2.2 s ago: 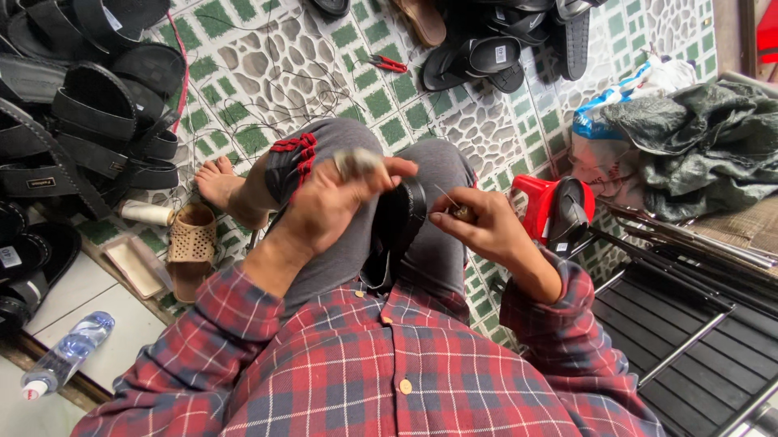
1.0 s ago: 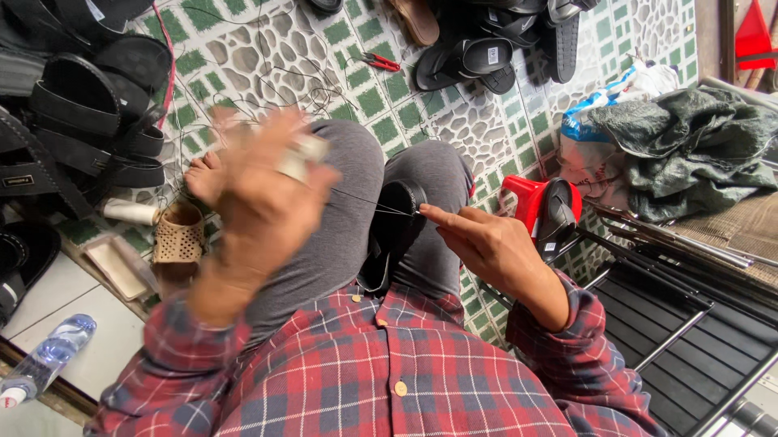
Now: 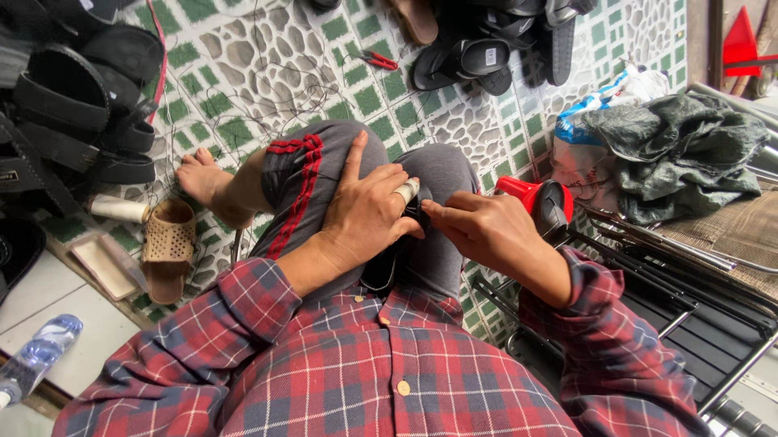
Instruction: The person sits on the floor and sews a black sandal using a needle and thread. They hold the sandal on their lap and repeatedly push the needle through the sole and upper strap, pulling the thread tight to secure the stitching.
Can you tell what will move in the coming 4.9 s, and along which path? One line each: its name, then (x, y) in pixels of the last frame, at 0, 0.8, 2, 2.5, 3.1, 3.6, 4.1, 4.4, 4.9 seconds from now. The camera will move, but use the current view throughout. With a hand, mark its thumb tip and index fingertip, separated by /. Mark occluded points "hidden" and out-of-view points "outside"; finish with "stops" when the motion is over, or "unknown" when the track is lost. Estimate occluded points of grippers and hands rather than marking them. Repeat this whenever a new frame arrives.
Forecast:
black sandal: (399, 228) (409, 244) (357, 232) (367, 228) (369, 221) (386, 236) (373, 233) stops
wooden-handled sewing awl: (440, 216) (477, 261) (404, 242) (407, 250) (409, 259) (446, 275) (416, 273) (416, 280) (446, 265)
black sewing thread: (319, 185) (399, 224) (332, 223) (367, 233) (362, 230) (390, 244) (381, 248) (379, 252) (388, 234)
left hand: (424, 233)/(419, 179) (372, 266)/(381, 253) (313, 255)/(304, 245) (381, 268)/(378, 261) (372, 248)/(372, 235) (388, 245)/(384, 245) (393, 256)/(388, 264) (390, 256)/(383, 269) (377, 246)/(373, 266)
right hand: (438, 220)/(423, 212) (463, 264)/(469, 250) (399, 252)/(392, 239) (403, 251)/(396, 239) (411, 262)/(401, 251) (426, 276)/(427, 255) (396, 274)/(397, 268) (402, 286)/(399, 270) (440, 256)/(435, 236)

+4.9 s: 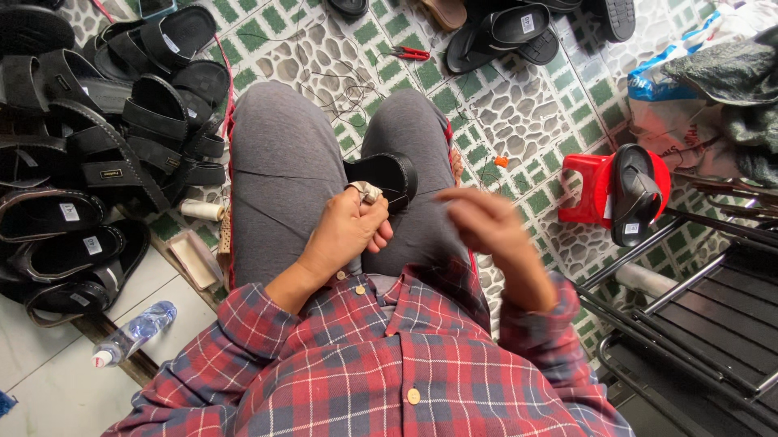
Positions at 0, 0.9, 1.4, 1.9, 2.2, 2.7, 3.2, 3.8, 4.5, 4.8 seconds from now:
black sandal: (382, 181) (382, 181) (382, 181) (382, 181) (382, 181) (393, 179) (393, 179) (383, 183) (379, 184) (388, 197)
wooden-handled sewing awl: (464, 216) (446, 199) (441, 192) (432, 199) (437, 199) (441, 203) (430, 195) (423, 193) (419, 205) (428, 203)
black sewing thread: (411, 200) (412, 184) (404, 164) (357, 176) (361, 178) (293, 159) stops
left hand: (388, 200)/(386, 221) (368, 115)/(376, 127) (383, 79)/(388, 93) (227, 95)/(240, 109) (282, 131)/(262, 113) (405, 199)/(392, 164) (409, 201)/(398, 155) (405, 198)/(391, 160) (391, 210)/(372, 206) (398, 208)/(382, 183)
right hand: (455, 205)/(450, 186) (418, 209)/(420, 203) (413, 201)/(417, 200) (431, 209)/(417, 184) (434, 210)/(421, 188) (433, 212)/(424, 183) (432, 207)/(416, 186) (435, 201)/(405, 184) (426, 212)/(404, 196) (436, 210)/(409, 193)

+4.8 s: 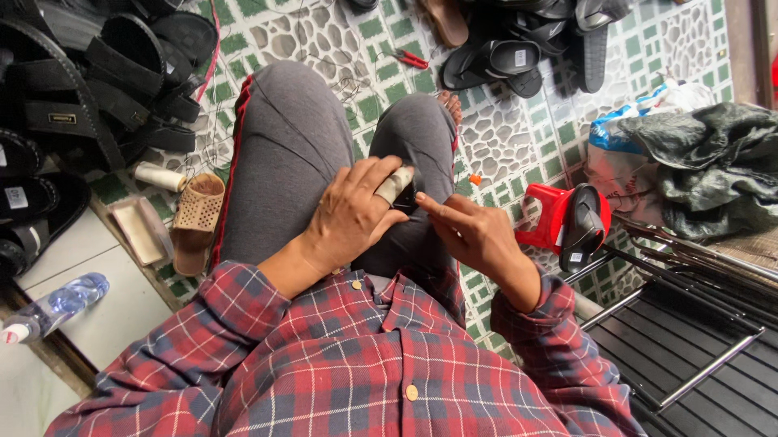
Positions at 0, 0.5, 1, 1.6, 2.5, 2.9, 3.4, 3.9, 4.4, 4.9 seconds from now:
black sandal: (397, 199) (391, 185) (387, 179) (389, 169) (386, 174) (390, 177) (399, 183) (392, 179) (390, 174) (385, 182)
wooden-handled sewing awl: (435, 211) (429, 198) (430, 198) (428, 200) (426, 203) (428, 203) (477, 220) (456, 214) (454, 212) (429, 236)
black sewing thread: (306, 146) (306, 146) (341, 174) (408, 211) (389, 193) (388, 190) (431, 205) (415, 204) (412, 205) (408, 219)
left hand: (406, 211)/(395, 184) (406, 203)/(395, 173) (388, 211)/(366, 214) (402, 223)/(404, 220) (389, 197)/(390, 186) (387, 198)/(384, 180) (397, 192)/(395, 170) (399, 208)/(394, 199) (402, 193)/(395, 193) (406, 211)/(398, 216)
right hand: (440, 219)/(419, 199) (432, 202)/(412, 187) (430, 202)/(414, 189) (429, 204)/(414, 191) (427, 207)/(413, 192) (428, 209)/(415, 194) (482, 226)/(463, 211) (430, 210)/(428, 199) (426, 214)/(427, 206) (417, 227)/(418, 225)

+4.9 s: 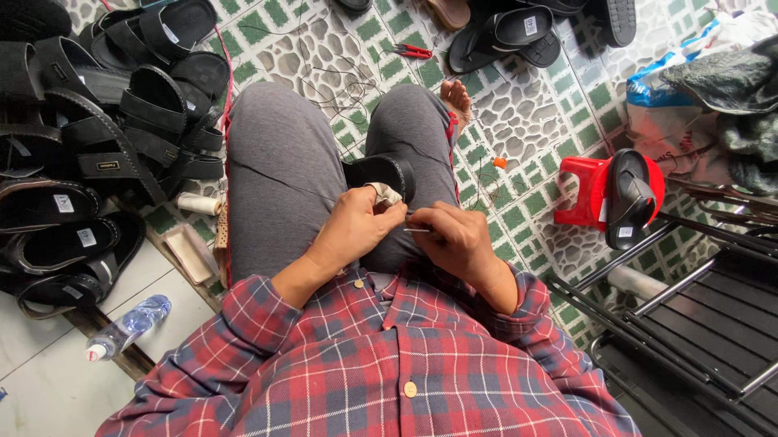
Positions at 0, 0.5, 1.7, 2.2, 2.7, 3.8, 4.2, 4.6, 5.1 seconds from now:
black sandal: (381, 178) (381, 178) (381, 178) (381, 178) (381, 178) (379, 197) (383, 230) (384, 205) (378, 212)
wooden-handled sewing awl: (428, 231) (413, 212) (447, 193) (442, 179) (443, 193) (427, 194) (429, 231) (425, 226) (421, 228)
black sewing thread: (407, 216) (399, 211) (396, 179) (393, 152) (344, 184) (376, 193) (385, 229) (378, 235) (386, 243)
left hand: (404, 209)/(398, 214) (392, 194)/(388, 213) (344, 149)/(355, 153) (382, 44)/(383, 68) (134, 138)/(136, 144) (406, 175)/(402, 165) (415, 210)/(404, 197) (386, 234)/(366, 242) (376, 263)/(361, 259)
right hand: (415, 224)/(414, 222) (419, 222)/(415, 209) (416, 194)/(419, 192) (415, 193)/(418, 194) (439, 200)/(421, 176) (437, 202)/(405, 187) (434, 243)/(413, 226) (430, 235)/(412, 221) (427, 235)/(412, 222)

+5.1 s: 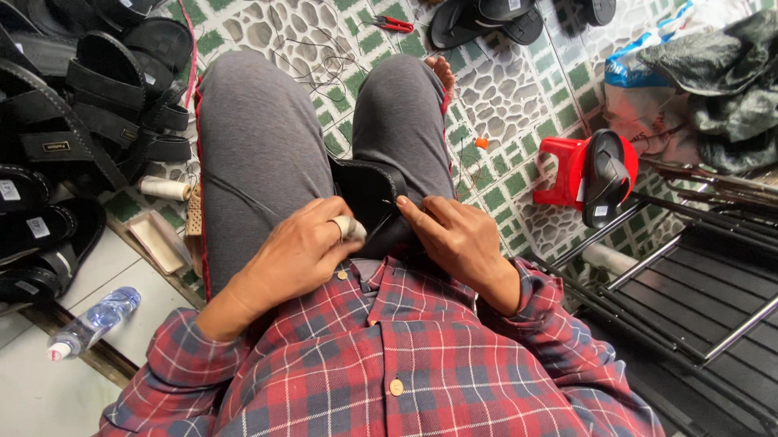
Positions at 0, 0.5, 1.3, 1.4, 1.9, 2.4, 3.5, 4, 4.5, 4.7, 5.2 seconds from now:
black sandal: (367, 194) (371, 187) (371, 193) (371, 193) (371, 193) (371, 193) (371, 193) (372, 190) (353, 186) stops
wooden-handled sewing awl: (413, 211) (414, 212) (473, 229) (458, 237) (426, 222) (452, 231) (465, 224) (488, 208) (435, 201) (434, 190) (457, 196)
black sewing thread: (377, 227) (383, 208) (419, 216) (411, 224) (392, 220) (405, 225) (405, 210) (425, 208) (387, 187) (389, 168) (416, 202)
left hand: (366, 248)/(351, 244) (382, 215)/(380, 200) (376, 207)/(371, 199) (381, 230)/(368, 217) (372, 238)/(372, 231) (390, 245)/(387, 235) (375, 217)/(368, 249) (363, 213)/(365, 213) (323, 92)/(335, 110) (384, 37)/(392, 61) (392, 204)/(402, 200)
right hand: (419, 218)/(403, 205) (420, 221)/(402, 205) (477, 238)/(457, 223) (455, 248)/(440, 236) (419, 220)/(413, 220) (417, 230)/(420, 221) (465, 218)/(456, 201) (480, 199)/(490, 160) (407, 213)/(408, 210) (405, 204)/(407, 202) (428, 206)/(428, 209)

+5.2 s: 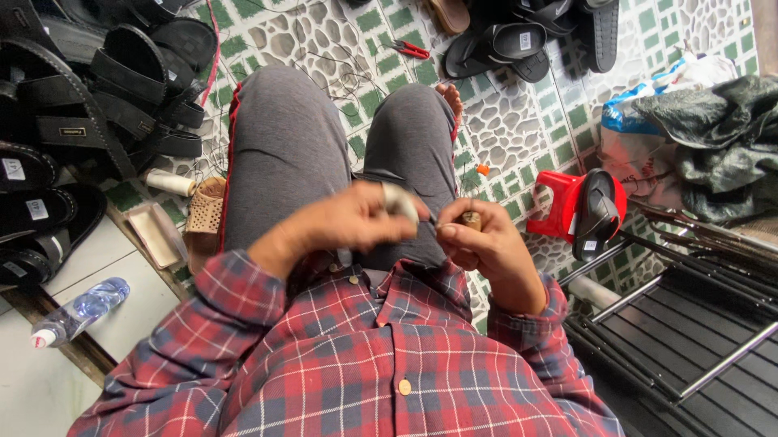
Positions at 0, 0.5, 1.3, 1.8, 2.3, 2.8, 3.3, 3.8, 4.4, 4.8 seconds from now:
black sandal: (379, 185) (379, 185) (385, 207) (388, 214) (387, 211) (385, 192) (395, 203) (388, 201) stops
wooden-handled sewing awl: (470, 220) (439, 250) (438, 227) (440, 225) (432, 221) (435, 224) (459, 229) (468, 240) (423, 237) (705, 159)
black sewing thread: (432, 222) (328, 201) (380, 215) (383, 215) (289, 200) (407, 222) (420, 216) (420, 229) (406, 233) (491, 200)
left hand: (409, 222)/(418, 219) (186, 144)/(204, 144) (371, 189)/(366, 177) (415, 204)/(400, 190) (410, 205)/(378, 200) (406, 231)/(407, 225) (399, 223)/(397, 204) (394, 240)/(386, 237) (402, 220)/(395, 249) (377, 210)/(381, 208)
right hand: (443, 227)/(442, 229) (438, 262)/(417, 239) (441, 236)/(423, 213) (455, 235)/(422, 213) (433, 229)/(414, 214) (436, 229)/(417, 216) (469, 232)/(442, 217) (440, 244)/(439, 229) (427, 248)/(421, 235) (731, 130)/(718, 114)

